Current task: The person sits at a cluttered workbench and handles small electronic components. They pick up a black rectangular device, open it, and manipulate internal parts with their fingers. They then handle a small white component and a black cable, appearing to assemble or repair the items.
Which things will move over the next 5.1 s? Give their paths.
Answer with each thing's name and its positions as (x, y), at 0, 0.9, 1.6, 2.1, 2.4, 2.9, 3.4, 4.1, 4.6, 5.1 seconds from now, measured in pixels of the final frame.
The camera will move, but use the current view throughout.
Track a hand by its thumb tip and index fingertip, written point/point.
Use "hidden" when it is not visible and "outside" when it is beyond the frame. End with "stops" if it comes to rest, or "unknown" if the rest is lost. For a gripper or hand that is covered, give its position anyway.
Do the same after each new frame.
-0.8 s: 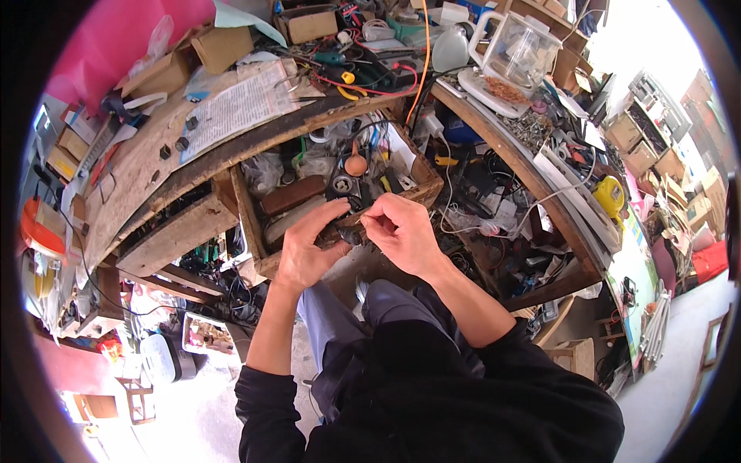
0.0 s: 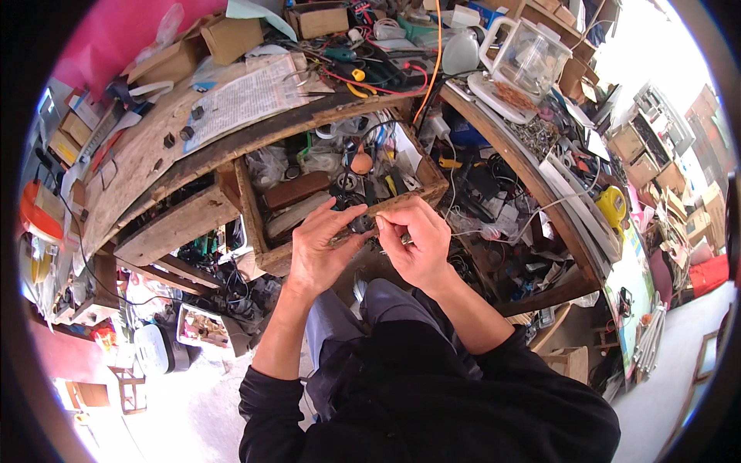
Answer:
left hand: (366, 238)/(364, 208) (360, 236)/(359, 208) (354, 240)/(357, 213) (354, 242)/(356, 214) (352, 242)/(355, 215) stops
right hand: (381, 218)/(387, 217) (376, 225)/(381, 221) (380, 230)/(383, 225) (377, 235)/(377, 227) (375, 231)/(377, 225) stops

